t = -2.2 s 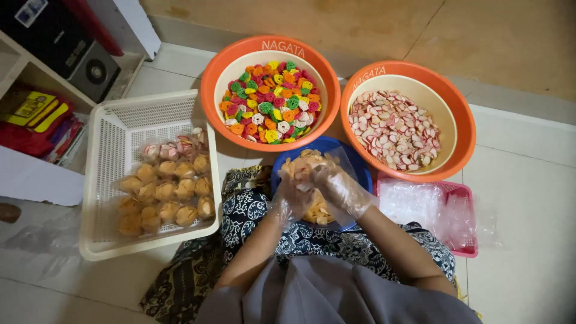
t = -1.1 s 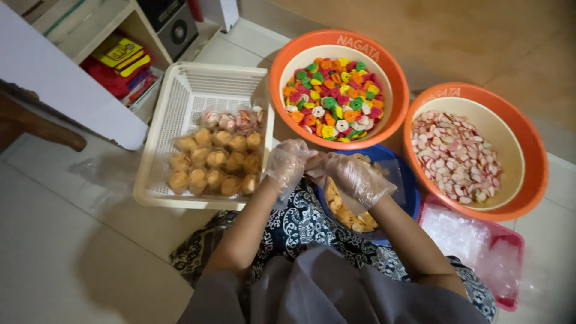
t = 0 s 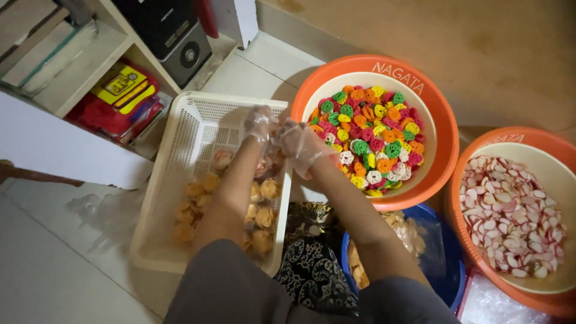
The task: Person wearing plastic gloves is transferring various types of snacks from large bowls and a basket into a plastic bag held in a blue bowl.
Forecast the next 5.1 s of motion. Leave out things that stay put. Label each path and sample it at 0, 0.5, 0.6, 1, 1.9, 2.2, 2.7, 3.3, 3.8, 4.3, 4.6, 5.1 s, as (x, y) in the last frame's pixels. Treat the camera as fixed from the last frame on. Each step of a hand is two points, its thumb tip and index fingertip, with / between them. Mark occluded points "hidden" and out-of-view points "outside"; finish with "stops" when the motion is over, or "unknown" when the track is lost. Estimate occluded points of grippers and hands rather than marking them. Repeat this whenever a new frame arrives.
small clear plastic bag: (425, 243) (425, 243) (425, 243) (425, 243) (397, 235) (398, 231) (408, 248) (407, 259) (406, 260) (404, 261) (405, 257) (399, 240)
left hand: (269, 122)/(266, 116) (285, 125)/(275, 122) (288, 119)/(277, 121) (337, 151)/(332, 150) (384, 242)/(368, 206) (405, 249)/(375, 199) (388, 239)/(388, 223) (383, 233)/(384, 227) (378, 221)/(364, 212) (384, 222)/(373, 225) (381, 246)/(375, 240) (388, 229)/(368, 210)
right hand: (275, 134)/(271, 133) (286, 155)/(282, 149) (304, 158)/(300, 153) (365, 223)/(367, 216) (407, 233)/(413, 222) (390, 245)/(396, 231) (420, 243)/(435, 232) (410, 246)/(417, 239) (433, 254)/(424, 244) (393, 256)/(408, 244) (395, 259)/(406, 248) (438, 215)/(440, 210)

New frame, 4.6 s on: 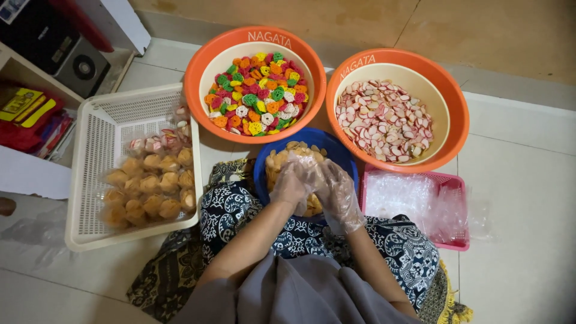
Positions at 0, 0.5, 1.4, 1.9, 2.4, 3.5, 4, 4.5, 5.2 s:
small clear plastic bag: (309, 171) (313, 166) (308, 162) (312, 166) (309, 169) (307, 175) (312, 169) (313, 165) (309, 152)
left hand: (307, 181)/(300, 178) (311, 167)/(294, 159) (297, 178)/(287, 170) (306, 176)/(291, 175) (308, 182)/(299, 173) (290, 159)/(300, 167) (295, 160)/(306, 164) (288, 168)/(299, 173) (297, 145)/(296, 161)
right hand: (313, 183)/(319, 171) (364, 152)/(366, 147) (373, 159)/(377, 151) (389, 141)/(401, 134) (338, 152)/(327, 141) (313, 156)/(303, 149) (321, 151)/(320, 134) (318, 162)/(312, 163) (371, 155)/(371, 157)

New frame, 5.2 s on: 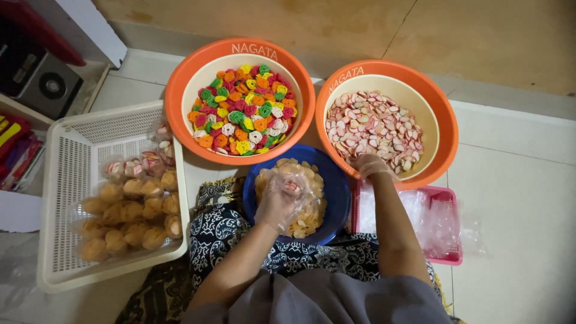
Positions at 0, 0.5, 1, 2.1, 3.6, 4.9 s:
left hand: (283, 168)/(283, 185) (271, 165)/(281, 183) (281, 175)/(284, 184) (284, 178)/(284, 187) (288, 180)/(286, 185) (291, 185)/(287, 193)
right hand: (358, 166)/(359, 167) (376, 164)/(368, 159) (341, 151)/(337, 133) (371, 154)/(374, 155) (370, 141)/(374, 138) (339, 149)/(341, 144)

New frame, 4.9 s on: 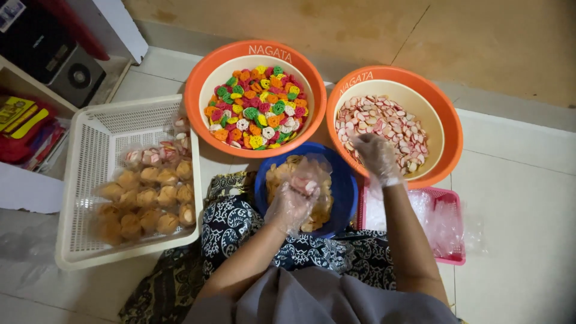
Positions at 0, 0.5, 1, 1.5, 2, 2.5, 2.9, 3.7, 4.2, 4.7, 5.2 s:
left hand: (302, 180)/(297, 188) (299, 182)/(292, 186) (301, 183)/(293, 187) (297, 178)/(299, 188) (302, 183)/(303, 191) (306, 182)/(301, 193) (296, 173)/(296, 189) (292, 171)/(291, 186) (295, 172)/(295, 186) (304, 177)/(300, 187) (311, 178)/(308, 186)
right hand: (349, 147)/(350, 143) (353, 162)/(362, 160) (387, 165)/(388, 169) (329, 167)/(328, 160) (341, 166)/(340, 160) (320, 166)/(320, 158) (384, 160)/(384, 156) (369, 164)/(368, 165) (360, 153)/(363, 152) (320, 167)/(329, 144) (341, 167)/(329, 156)

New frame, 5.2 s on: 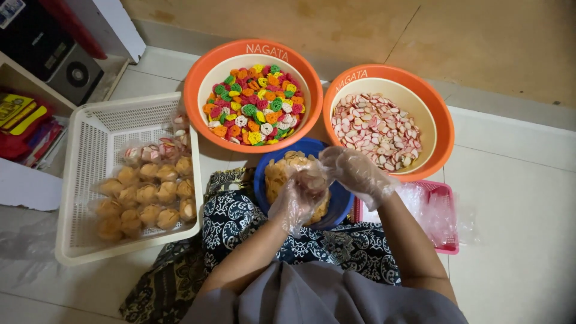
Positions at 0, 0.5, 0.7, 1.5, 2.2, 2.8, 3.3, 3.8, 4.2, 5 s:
left hand: (309, 171)/(306, 179) (299, 174)/(304, 178) (300, 170)/(297, 181) (299, 165)/(299, 170) (302, 165)/(297, 179) (305, 171)/(307, 186) (307, 166)/(304, 182) (290, 167)/(296, 181) (290, 158)/(294, 168) (296, 165)/(299, 172)
right hand: (338, 160)/(327, 150) (318, 173)/(311, 161) (350, 153)/(349, 146) (361, 162)/(366, 165) (363, 148)/(367, 141) (317, 170)/(318, 159) (325, 168)/(320, 163) (354, 146)/(355, 137) (353, 161)/(355, 158) (379, 162)/(370, 152)

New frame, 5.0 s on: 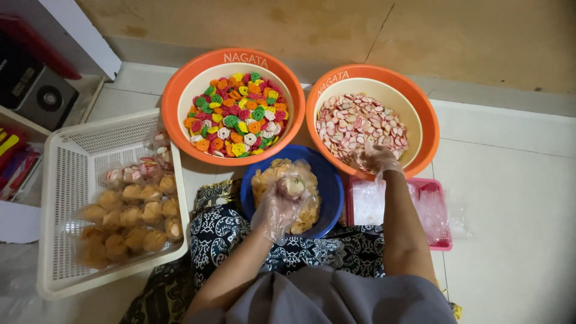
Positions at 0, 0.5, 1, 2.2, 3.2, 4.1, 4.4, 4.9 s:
small clear plastic bag: (293, 184) (296, 186) (296, 189) (298, 197) (289, 183) (290, 186) (292, 185) (299, 184)
left hand: (280, 176)/(283, 182) (285, 177)/(283, 188) (288, 183)/(288, 198) (281, 182)/(297, 176) (284, 172)/(278, 183) (284, 174)/(279, 187) (286, 173)/(282, 187) (291, 178)/(286, 190)
right hand: (364, 163)/(354, 154) (332, 163)/(327, 147) (307, 173)/(303, 168) (306, 180)/(310, 195) (341, 149)/(345, 145) (358, 170)/(357, 168) (355, 160)/(360, 156) (339, 148)/(339, 144)

